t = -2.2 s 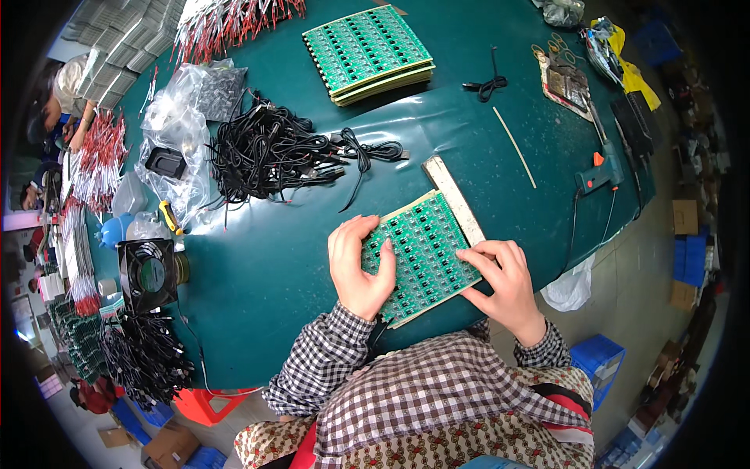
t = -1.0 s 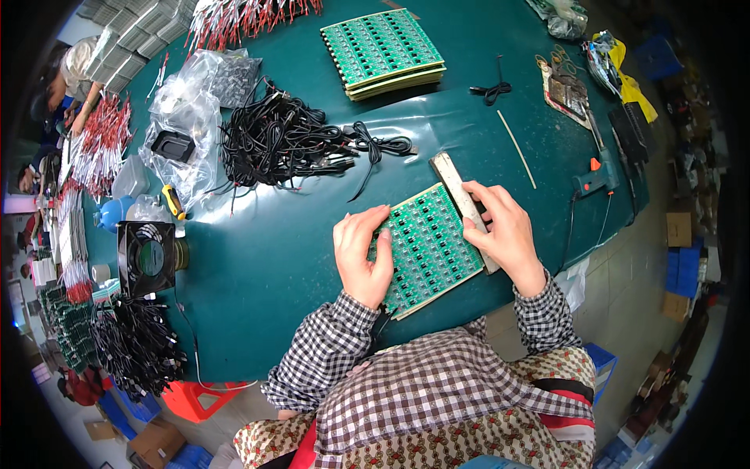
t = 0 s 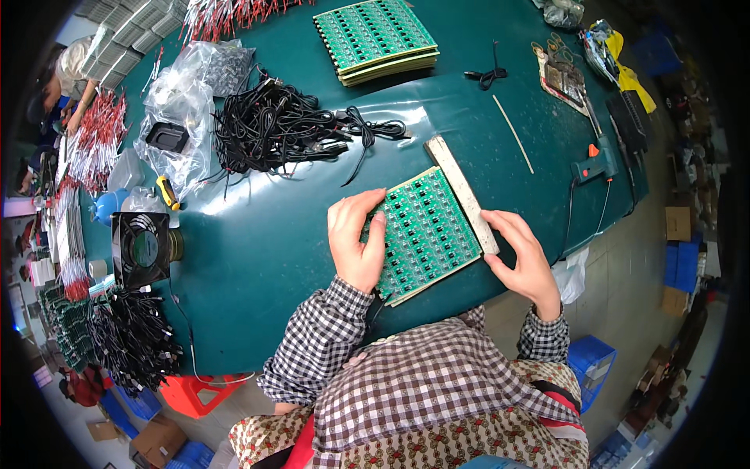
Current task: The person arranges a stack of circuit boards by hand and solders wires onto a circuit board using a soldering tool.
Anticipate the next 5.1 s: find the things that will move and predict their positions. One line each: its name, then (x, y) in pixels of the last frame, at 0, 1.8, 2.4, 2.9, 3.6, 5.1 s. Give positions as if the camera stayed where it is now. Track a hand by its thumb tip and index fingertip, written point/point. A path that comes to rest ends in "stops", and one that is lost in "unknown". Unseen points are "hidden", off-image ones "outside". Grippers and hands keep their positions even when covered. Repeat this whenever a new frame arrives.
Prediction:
stack of green circuit boards: (424, 236) hidden (414, 237) (415, 233) (417, 229) (404, 239)
long whitish metal bar: (463, 193) (447, 198) (449, 205) (446, 200) (421, 209) (430, 213)
teal soldering gun with orange trigger: (605, 161) (605, 161) (605, 161) (605, 161) (605, 161) (638, 236)
right hand: (489, 255)/(488, 213) (458, 234)/(473, 209) (576, 160)/(590, 159) (450, 228)/(466, 200) (439, 235)/(445, 208) (623, 229)/(620, 214)

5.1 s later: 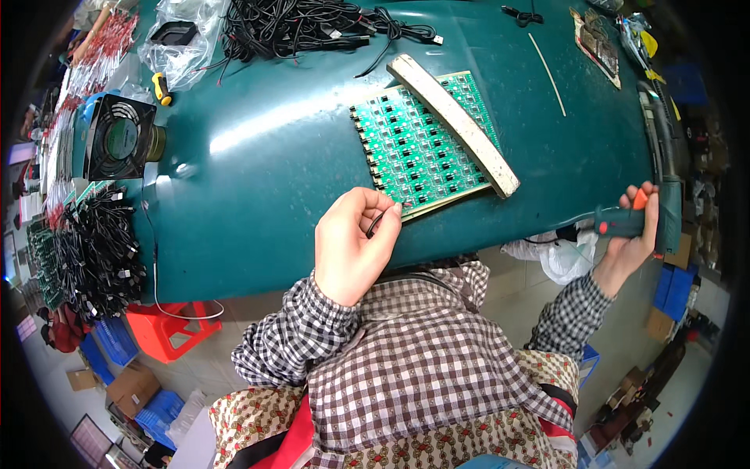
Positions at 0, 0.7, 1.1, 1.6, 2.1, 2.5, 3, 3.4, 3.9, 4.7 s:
teal soldering gun with orange trigger: (668, 211) (566, 263) (555, 273) (545, 290) (533, 298) (532, 297) (544, 276) (612, 210) (610, 182) (612, 175)
black USB cable: (374, 226) (386, 228) (383, 230) (382, 230) (382, 230) (382, 230) (386, 224) (397, 221) stops
left hand: (393, 209)/(385, 208) (401, 214)/(394, 213) (402, 213)/(393, 214) (403, 212)/(392, 214) (403, 215)/(390, 216) (403, 217)/(390, 217) (407, 208)/(395, 210) (418, 210)/(405, 209) stops
right hand: (655, 199)/(652, 184) (552, 288)/(539, 251) (539, 302)/(521, 276) (524, 315)/(513, 285) (503, 321)/(499, 306) (502, 322)/(498, 305) (525, 301)/(510, 283) (607, 217)/(595, 190) (612, 190)/(598, 166) (609, 188)/(598, 169)

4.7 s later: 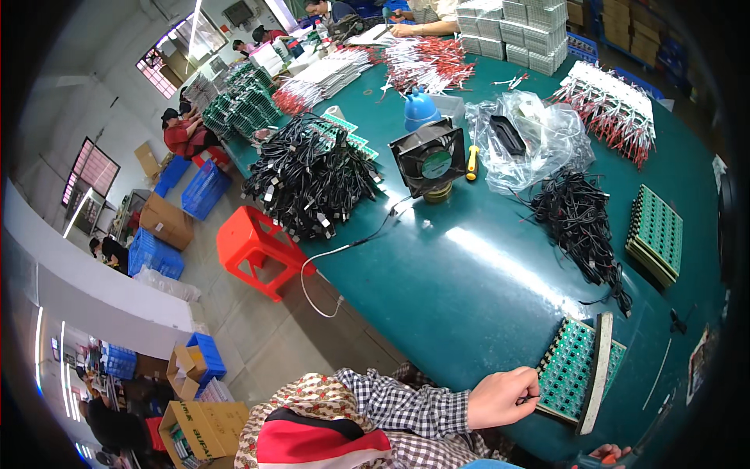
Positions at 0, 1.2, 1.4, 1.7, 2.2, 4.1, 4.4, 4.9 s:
teal soldering gun with orange trigger: (633, 457) (625, 463) (624, 463) (624, 461) outside outside stops
right hand: (623, 466)/(628, 451) (621, 463)/(627, 445) (620, 463)/(627, 445) (620, 462)/(627, 443) outside/(620, 453) outside outside outside

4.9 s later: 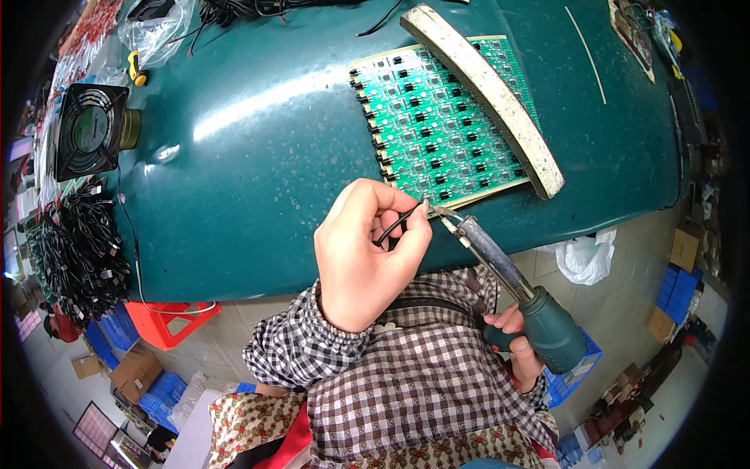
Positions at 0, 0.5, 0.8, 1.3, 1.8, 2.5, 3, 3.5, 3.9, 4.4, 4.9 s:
teal soldering gun with orange trigger: (545, 318) (544, 320) (545, 325) (562, 320) (622, 269) (652, 181) (648, 177) (643, 182) (689, 197) (615, 251) (598, 259)
black USB cable: (388, 231) (387, 232) (387, 233) (387, 234) (386, 241) (409, 273) stops
black USB cable: (384, 19) (384, 19) (384, 19) (384, 19) (384, 19) (384, 19) outside outside (472, 282) (481, 272) (471, 275)
right hand: (503, 339)/(507, 326) (503, 342)/(511, 312) (504, 348)/(513, 316) (535, 346)/(520, 318) (619, 286)/(601, 245) (650, 194)/(635, 161) (646, 186)/(630, 158) (645, 189)/(627, 161) (654, 203)/(659, 154) (507, 278)/(568, 204) (491, 280)/(541, 216)

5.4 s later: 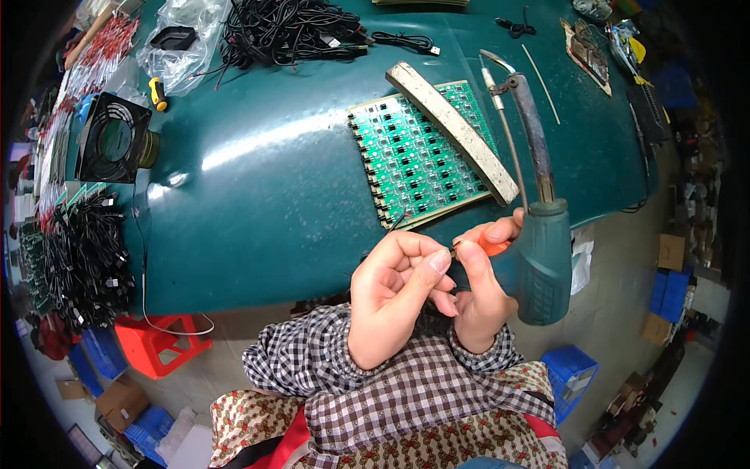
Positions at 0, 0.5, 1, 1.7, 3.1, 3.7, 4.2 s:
teal soldering gun with orange trigger: (545, 240) (533, 233) (515, 207) (522, 225) (566, 256) (557, 277) (549, 280)
black USB cable: (452, 252) (445, 272) (412, 294) (342, 298) (371, 235) stops
left hand: (438, 255)/(437, 253) (437, 267)/(432, 265) (438, 287)/(439, 273) (389, 261)/(384, 257) (391, 211)/(382, 208) stops
right hand: (468, 245)/(508, 206) (466, 255)/(487, 227) (471, 242)/(477, 208) (452, 275)/(470, 214) (548, 284)/(527, 247) (530, 307)/(527, 265) (516, 314)/(521, 266)

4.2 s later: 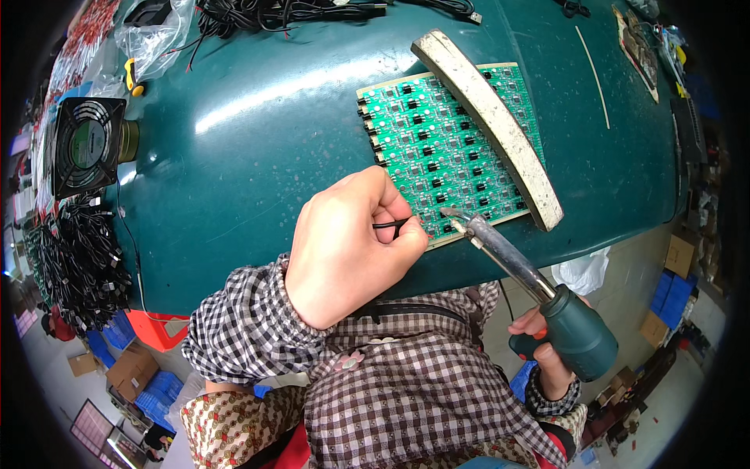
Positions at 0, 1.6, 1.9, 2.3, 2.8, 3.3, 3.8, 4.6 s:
right hand: (531, 354)/(545, 294) (513, 353)/(531, 297) (521, 352)/(534, 303) (516, 352)/(538, 295) (519, 349)/(536, 295) (525, 352)/(541, 295) (550, 349)/(532, 301) (528, 358)/(534, 304)

